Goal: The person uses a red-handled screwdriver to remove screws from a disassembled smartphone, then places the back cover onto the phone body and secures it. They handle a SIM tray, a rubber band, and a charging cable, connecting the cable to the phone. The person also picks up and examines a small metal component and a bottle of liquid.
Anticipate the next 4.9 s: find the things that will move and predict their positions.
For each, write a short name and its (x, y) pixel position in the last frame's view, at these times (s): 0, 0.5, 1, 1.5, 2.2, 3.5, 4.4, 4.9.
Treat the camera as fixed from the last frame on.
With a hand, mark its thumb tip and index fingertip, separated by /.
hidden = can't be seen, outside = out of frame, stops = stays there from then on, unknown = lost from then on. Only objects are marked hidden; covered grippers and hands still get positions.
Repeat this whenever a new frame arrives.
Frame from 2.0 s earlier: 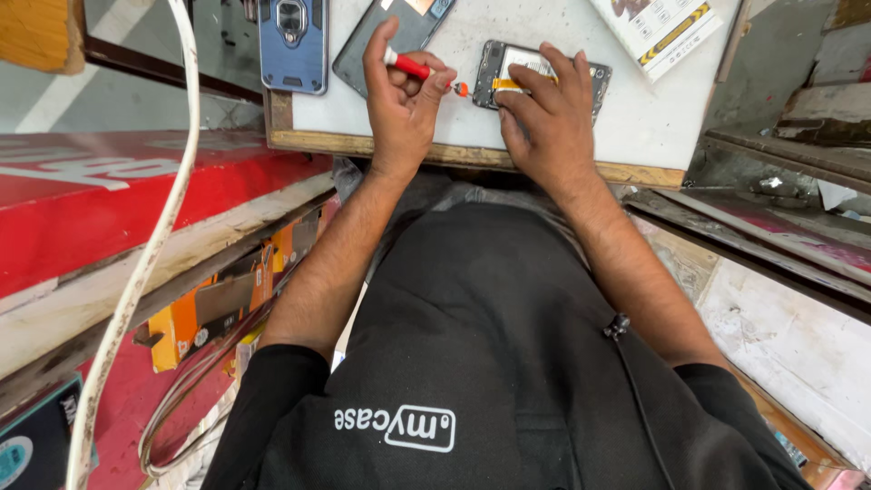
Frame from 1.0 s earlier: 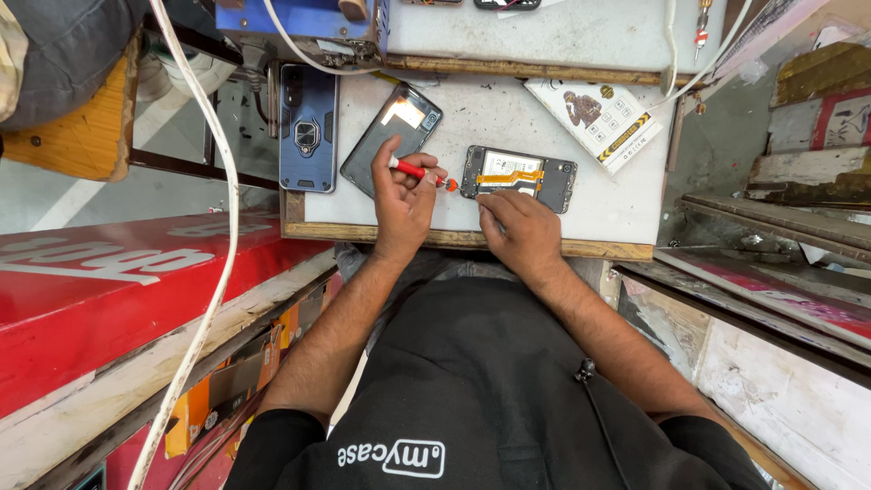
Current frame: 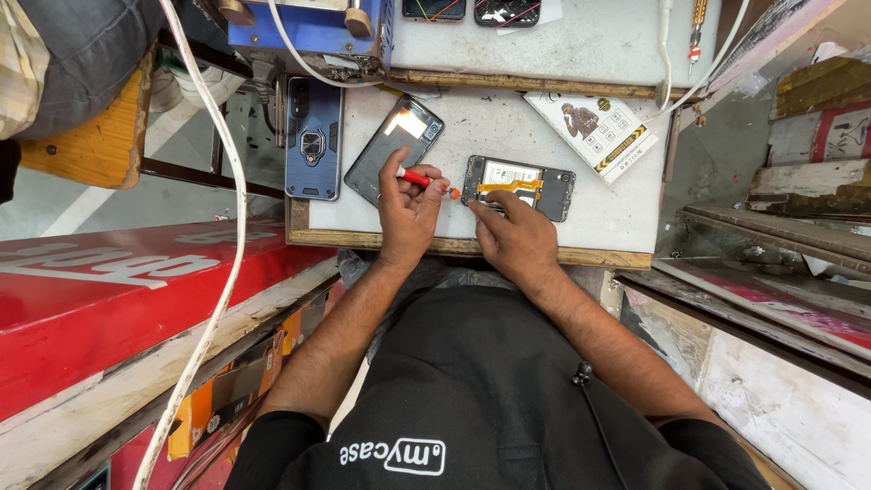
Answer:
left hand: (439, 185)/(409, 150) (441, 191)/(416, 159) (442, 191)/(421, 163) (476, 209)/(493, 185) (467, 199)/(483, 168) (467, 189)/(478, 165) (475, 203)/(499, 185) (472, 201)/(495, 185)

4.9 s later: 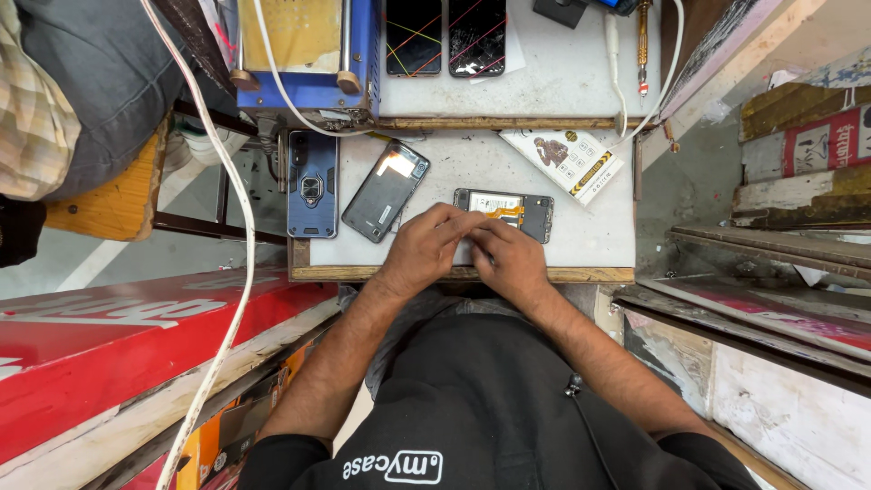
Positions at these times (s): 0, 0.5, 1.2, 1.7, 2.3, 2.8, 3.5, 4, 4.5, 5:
black smartphone body: (504, 215) (504, 215) (503, 215) (503, 219) (507, 216) (502, 218) (494, 227) (495, 224) (490, 222) (487, 223)
dark phone back cover: (385, 191) (385, 191) (385, 191) (389, 191) (390, 188) (391, 190) (477, 210) (483, 222) stops
left hand: (463, 232)/(484, 216) (459, 232)/(475, 213) (475, 173)/(480, 145) (365, 210)/(351, 183) (397, 237)/(368, 190) (389, 225)/(368, 190) (432, 231)/(448, 210) (446, 259)/(457, 226) (467, 264)/(467, 219) (475, 265)/(476, 217)
right hand: (475, 247)/(472, 231) (477, 246)/(469, 231) (536, 235)/(531, 221) (536, 255)/(547, 195) (542, 244)/(559, 185) (534, 233)/(555, 189) (529, 225)/(530, 191) (528, 221)/(530, 187) (546, 214)/(522, 188) (541, 220)/(514, 188)

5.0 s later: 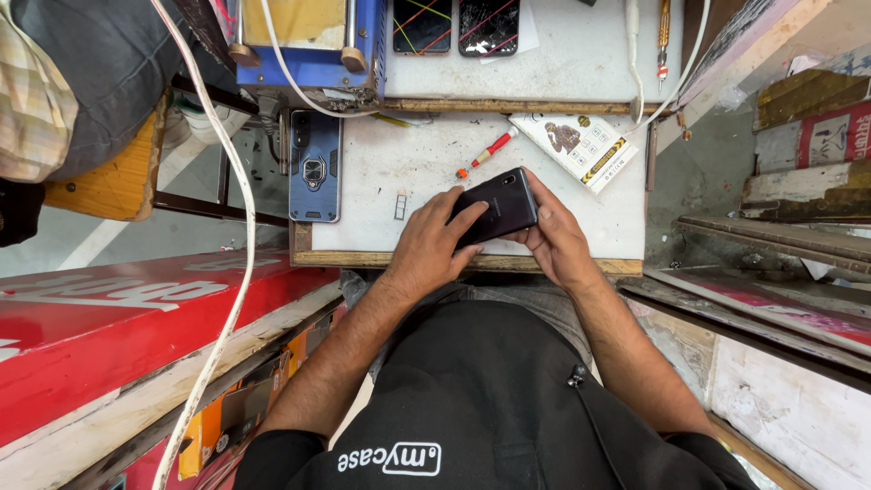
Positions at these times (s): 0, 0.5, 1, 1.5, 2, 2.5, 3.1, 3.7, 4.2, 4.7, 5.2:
black smartphone body: (493, 210) (497, 219) (491, 211) (495, 202) (495, 200) (500, 202) (494, 210) (474, 207) (477, 208) (490, 197) (505, 201)
left hand: (479, 252)/(481, 203) (486, 242)/(491, 201) (482, 218)/(483, 199) (481, 210)/(487, 189) (481, 206)/(494, 185) (464, 210)/(480, 193) (470, 213)/(475, 195) (458, 213)/(458, 199) (471, 212)/(469, 197) (472, 202)/(476, 189) (489, 202)/(490, 181)
right hand: (548, 208)/(521, 174) (500, 230)/(507, 181) (496, 212)/(492, 195) (498, 208)/(497, 181) (505, 202)/(499, 184) (531, 211)/(530, 187) (517, 207)/(513, 196) (492, 211)/(487, 196) (492, 213)/(481, 198) (492, 207)/(489, 183) (520, 200)/(520, 187)

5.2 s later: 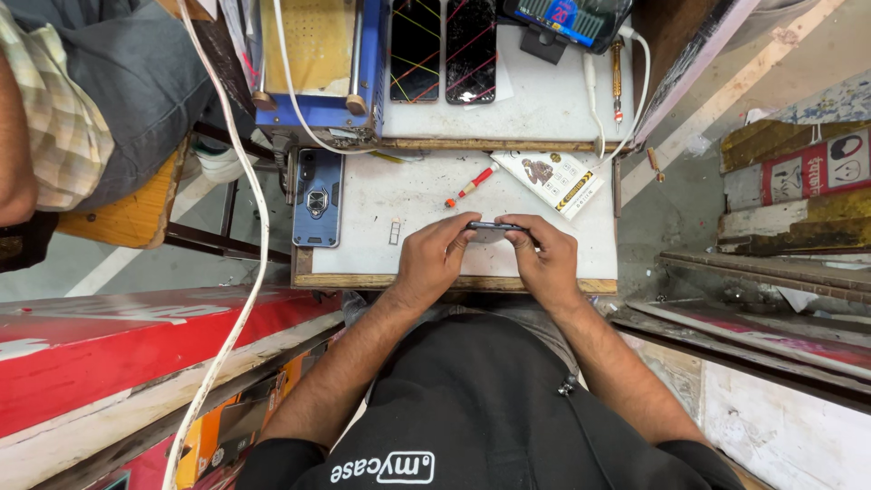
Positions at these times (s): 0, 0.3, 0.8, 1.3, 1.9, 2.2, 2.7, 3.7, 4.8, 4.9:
black smartphone body: (491, 230) (487, 228) (500, 225) (493, 239) (468, 241) (460, 240) (463, 242) (490, 225) (487, 239) (485, 238)
dark phone back cover: (491, 227) (487, 227) (500, 223) (493, 237) (468, 239) (460, 239) (463, 241) (490, 225) (487, 236) (485, 235)
left hand: (476, 230)/(477, 211) (472, 231)/(478, 213) (480, 230)/(484, 209) (473, 239)/(485, 226) (449, 246)/(449, 234) (450, 246)/(447, 229) (453, 247)/(453, 231) (476, 229)/(484, 208) (465, 244)/(474, 225) (465, 239)/(463, 218)
right hand: (505, 229)/(504, 217) (491, 237)/(491, 214) (517, 218)/(514, 206) (511, 236)/(497, 221) (481, 246)/(479, 226) (471, 242)/(466, 227) (477, 251)/(472, 234) (500, 227)/(498, 213) (511, 236)/(499, 220) (507, 233)/(500, 218)

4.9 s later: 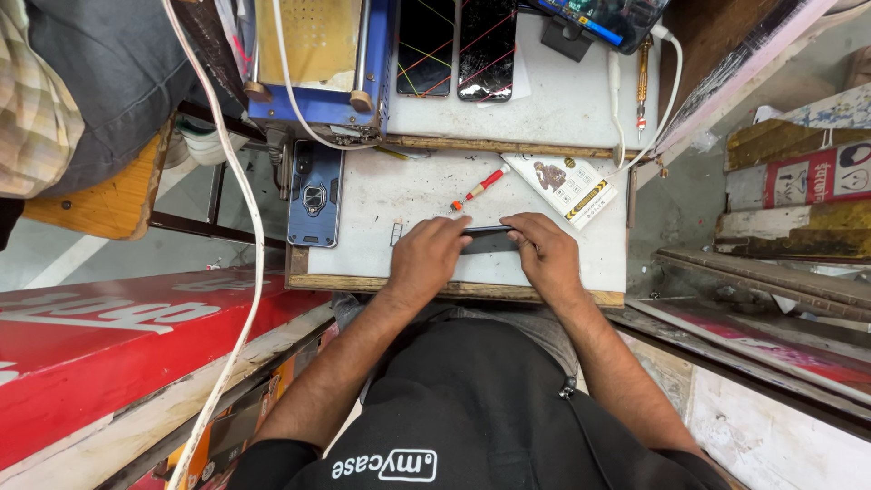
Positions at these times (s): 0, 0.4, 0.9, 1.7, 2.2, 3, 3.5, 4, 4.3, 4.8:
black smartphone body: (487, 238) (465, 248) (475, 239) (496, 232) (488, 240) (475, 232) (471, 228) (471, 238) (475, 239) (484, 235)
dark phone back cover: (487, 235) (466, 245) (474, 237) (495, 228) (487, 237) (475, 229) (471, 223) (471, 233) (475, 233) (484, 230)
left hand: (467, 239)/(466, 216) (456, 242)/(457, 218) (476, 231)/(473, 210) (483, 236)/(474, 227) (462, 252)/(465, 231) (463, 240)/(461, 217) (453, 234)/(447, 214) (454, 239)/(451, 219) (469, 229)/(466, 212) (475, 232)/(468, 221)
right hand: (510, 234)/(504, 218) (479, 249)/(472, 230) (482, 237)/(478, 227) (505, 233)/(504, 218) (519, 241)/(517, 224) (498, 228)/(489, 211) (494, 221)/(489, 210) (488, 237)/(485, 221) (481, 236)/(476, 219) (500, 239)/(503, 216)

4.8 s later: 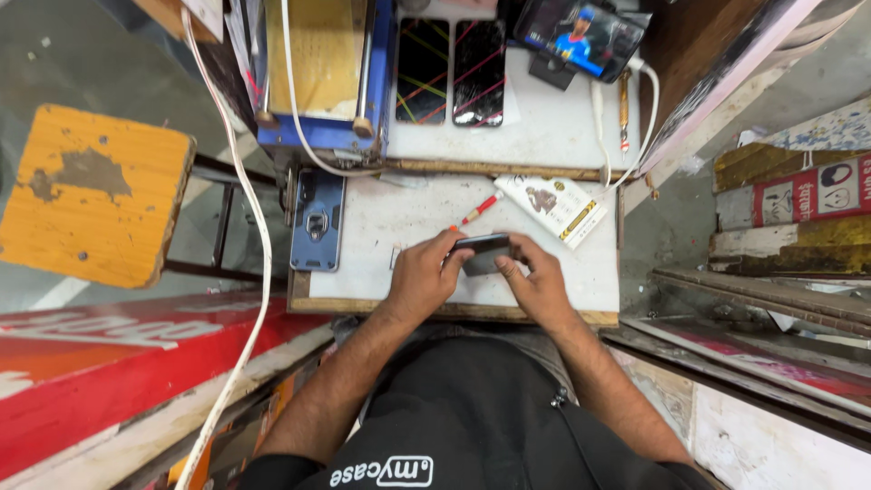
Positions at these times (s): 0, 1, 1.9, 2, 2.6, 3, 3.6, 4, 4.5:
black smartphone body: (480, 253) (510, 246) (509, 252) (507, 251) (510, 241) stops
small SIM tray: (395, 257) (398, 256) (414, 261) (416, 261) (422, 248) (454, 242) (459, 247) (481, 244) (474, 249)
left hand: (472, 251)/(465, 241) (406, 263)/(390, 252) (406, 256)/(402, 253) (405, 262)/(409, 255) (420, 255)/(417, 249) (451, 247)/(457, 242) (461, 255)/(463, 243) (455, 251)/(455, 238) (450, 257)/(454, 247)
right hand: (496, 258)/(499, 236) (546, 221)/(537, 203) (535, 249)/(550, 219) (531, 252)/(548, 222) (466, 276)/(459, 265) (462, 255)/(463, 231) (472, 254)/(466, 241) (491, 245)/(482, 240) (486, 251)/(479, 244)

